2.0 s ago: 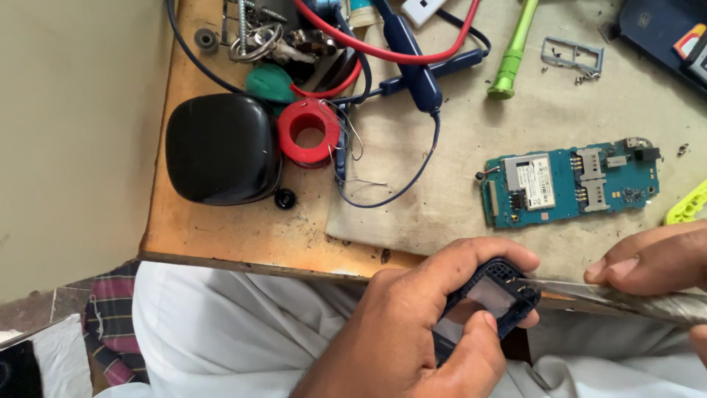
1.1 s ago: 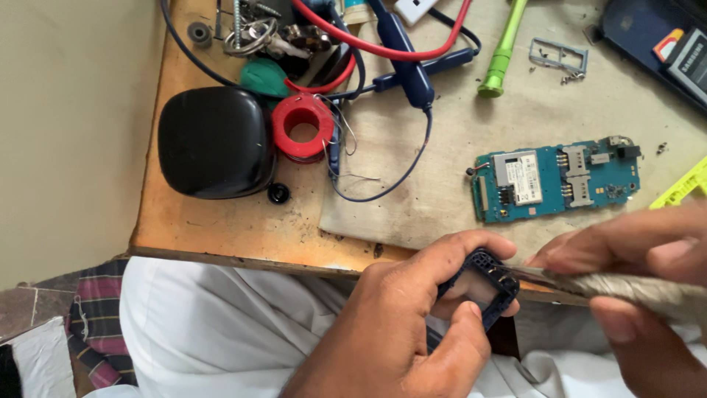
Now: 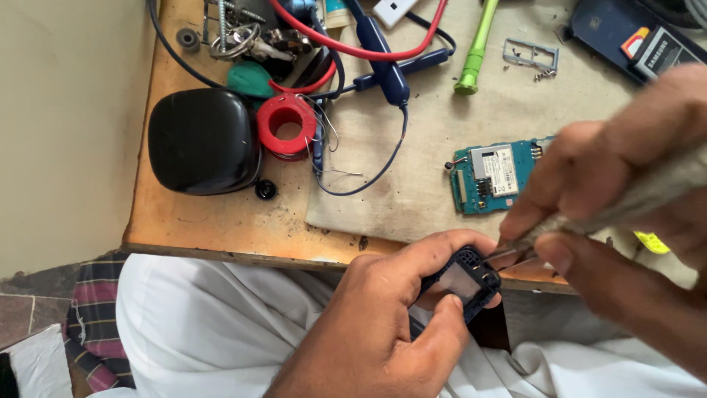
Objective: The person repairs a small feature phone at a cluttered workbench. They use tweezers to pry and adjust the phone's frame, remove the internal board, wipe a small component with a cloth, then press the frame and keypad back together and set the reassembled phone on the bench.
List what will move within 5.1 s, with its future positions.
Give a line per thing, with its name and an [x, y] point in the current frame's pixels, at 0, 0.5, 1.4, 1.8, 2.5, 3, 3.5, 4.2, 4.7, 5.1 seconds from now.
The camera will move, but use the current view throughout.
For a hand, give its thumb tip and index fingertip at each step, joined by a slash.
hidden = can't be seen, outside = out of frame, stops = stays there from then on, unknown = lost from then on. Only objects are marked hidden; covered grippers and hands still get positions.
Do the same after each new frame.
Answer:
dark phone frame with open keypad grid: [440, 307] [421, 298] [411, 255] [420, 226] [398, 182] [393, 190] [403, 190] [411, 213] [416, 220] [432, 224]
tape-wrapped metal tweezers: [619, 202] [621, 169] [627, 93] [611, 61] [569, 205] [557, 216] [557, 205] [589, 197] [697, 25] outside
small black phone component: [479, 269] [460, 238] [456, 171] [466, 126] [447, 96] [446, 106] [453, 100] [439, 100] [439, 152] [474, 149]
left hand: [457, 310]/[497, 247] [426, 287]/[480, 223] [424, 224]/[465, 160] [433, 183]/[471, 125] [420, 118]/[453, 87] [416, 130]/[449, 93] [428, 126]/[459, 94] [437, 159]/[450, 122] [433, 198]/[442, 133] [453, 205]/[463, 123]
right hand: [573, 250]/[612, 225] [504, 243]/[466, 190] [547, 133]/[578, 70] [531, 78]/outside [555, 150]/[539, 142] [541, 143]/[523, 150] [554, 121]/[528, 139] [580, 152]/[550, 149] [583, 172]/[573, 140] [469, 196]/[488, 168]

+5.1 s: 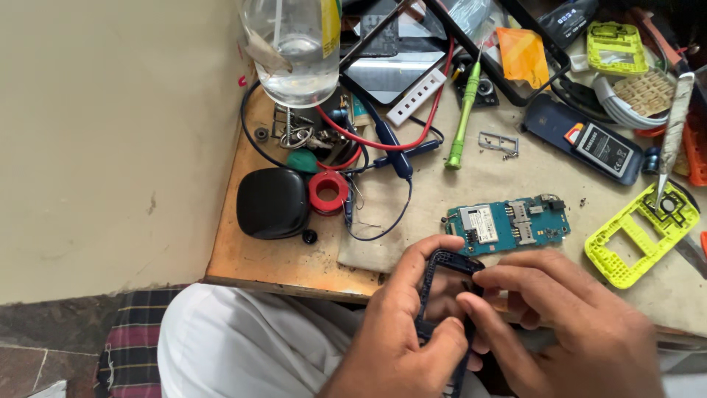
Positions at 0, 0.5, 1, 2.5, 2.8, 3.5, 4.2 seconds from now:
dark phone frame with open keypad grid: [444, 318] [459, 315] [468, 319] [546, 147] stops
long neon yellow phone housing: [642, 233] [642, 233] [642, 233] [642, 233] [642, 233] [652, 266] [590, 335]
left hand: [461, 318]/[463, 243] [475, 324]/[475, 240] [519, 316]/[508, 237] [518, 341]/[529, 347] [481, 338]/[500, 365] [504, 352]/[506, 377] [594, 380]/[599, 391]
right hand: [474, 304]/[487, 281] [604, 373]/[593, 354] [625, 366]/[625, 337] [508, 373]/[509, 383] [479, 384]/[477, 385] outside outside

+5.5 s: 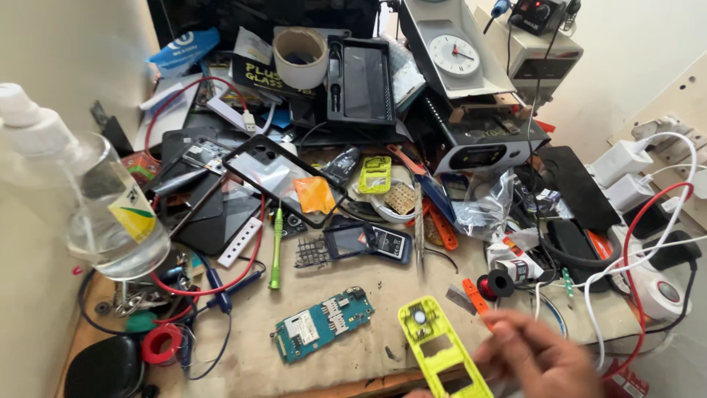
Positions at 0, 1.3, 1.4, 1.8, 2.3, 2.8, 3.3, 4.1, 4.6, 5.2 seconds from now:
long neon yellow phone housing: [442, 354] [414, 293] stops
teal phone circuit board with screen: [323, 324] [323, 324] [323, 324] [323, 324] [323, 324] [350, 297] [351, 316] [360, 333] [356, 326] [349, 322]
navy phone front cover with keypad: hidden [444, 200] [432, 209] [422, 281] [439, 272] [462, 301] [455, 324] [457, 326] [461, 325] [452, 322]
left hand: [450, 383]/[454, 382] [451, 365]/[436, 363] [448, 370]/[437, 374] [379, 381]/[368, 365] [354, 303]/[327, 267] [359, 305]/[351, 280] [340, 307]/[356, 304] [354, 326]/[369, 304] [355, 337]/[356, 279] [348, 337]/[345, 282]
right hand: [502, 334]/[493, 322] [431, 222]/[436, 177] [428, 236]/[426, 187] [432, 306]/[416, 251] [449, 298]/[434, 245] [468, 328]/[458, 266] [466, 355]/[454, 286] [455, 352]/[449, 286] [457, 354]/[454, 285] [453, 354]/[447, 286]

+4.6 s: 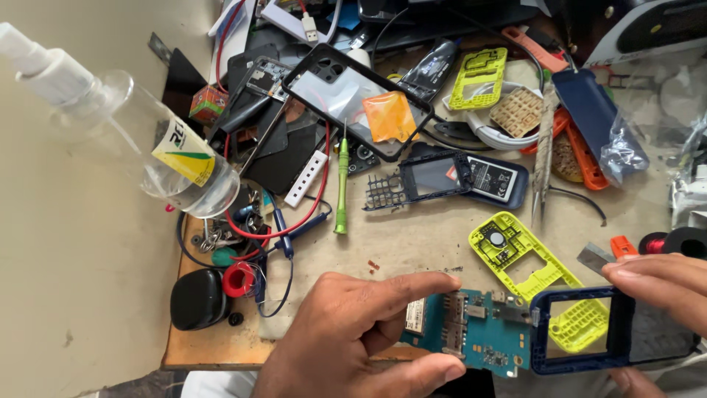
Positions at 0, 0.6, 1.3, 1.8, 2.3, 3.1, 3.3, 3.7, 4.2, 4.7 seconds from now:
teal phone circuit board with screen: [453, 326] [446, 322] [485, 326] [432, 282] [440, 312] [534, 335] [540, 340] [500, 351] [522, 355] [528, 369]
navy phone front cover with keypad: [621, 328] [605, 325] [615, 331] [619, 313] [607, 305] [654, 301] [669, 313] [661, 334] [671, 339] [643, 336]
left hand: [446, 368]/[452, 282] [435, 371]/[435, 286] [459, 371]/[487, 294] [375, 284]/[457, 254] [380, 307]/[464, 275] [547, 395]/[514, 292] [558, 397]/[507, 295] [473, 379]/[517, 293] outside/[516, 308] outside/[511, 306]
right hand: [606, 362]/[618, 271] [600, 363]/[605, 274] [594, 369]/[621, 263] [600, 360]/[652, 275] [594, 356]/[637, 265] [595, 326]/[637, 292] [613, 312]/[637, 267] [601, 320]/[609, 296] [600, 328]/[603, 296] [590, 330]/[607, 295]

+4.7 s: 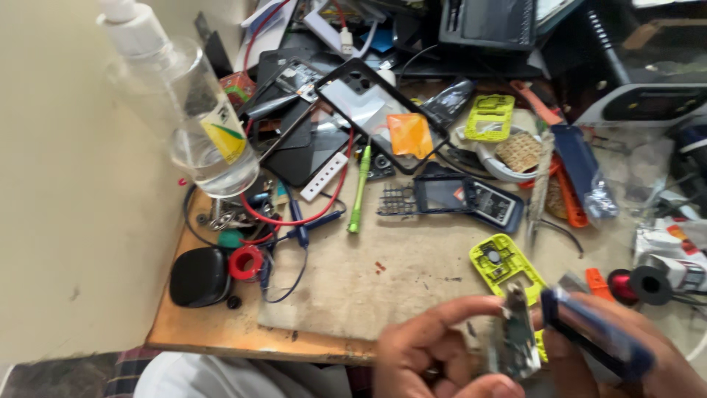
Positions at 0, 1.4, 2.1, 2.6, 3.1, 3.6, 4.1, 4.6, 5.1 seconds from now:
teal phone circuit board with screen: [514, 341] [380, 310] stops
navy phone front cover with keypad: [594, 335] [543, 284] stops
left hand: [512, 381]/[494, 300] [424, 388]/[502, 382] outside outside outside outside outside outside outside
right hand: [553, 330]/[570, 300] outside/[604, 395] outside outside outside outside outside outside outside

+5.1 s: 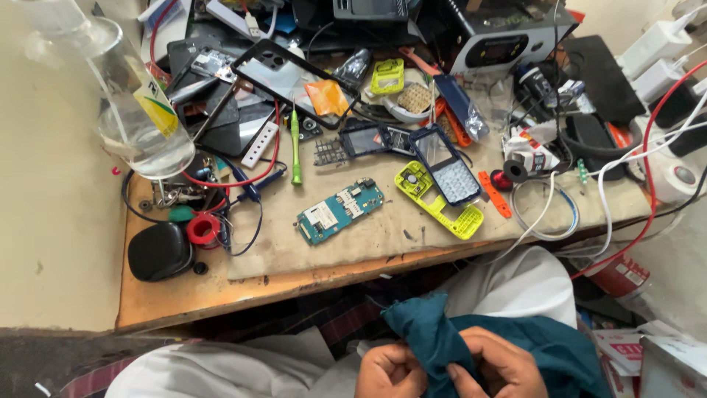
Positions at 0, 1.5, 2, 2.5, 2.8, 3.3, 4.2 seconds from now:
dark teal cloth: [475, 348] [462, 319] [452, 317] [442, 316] [444, 322] [460, 334] outside
left hand: [430, 364]/[438, 356] [222, 343]/[220, 335] unknown
right hand: [450, 368]/[449, 359] [415, 342]/[407, 332] unknown

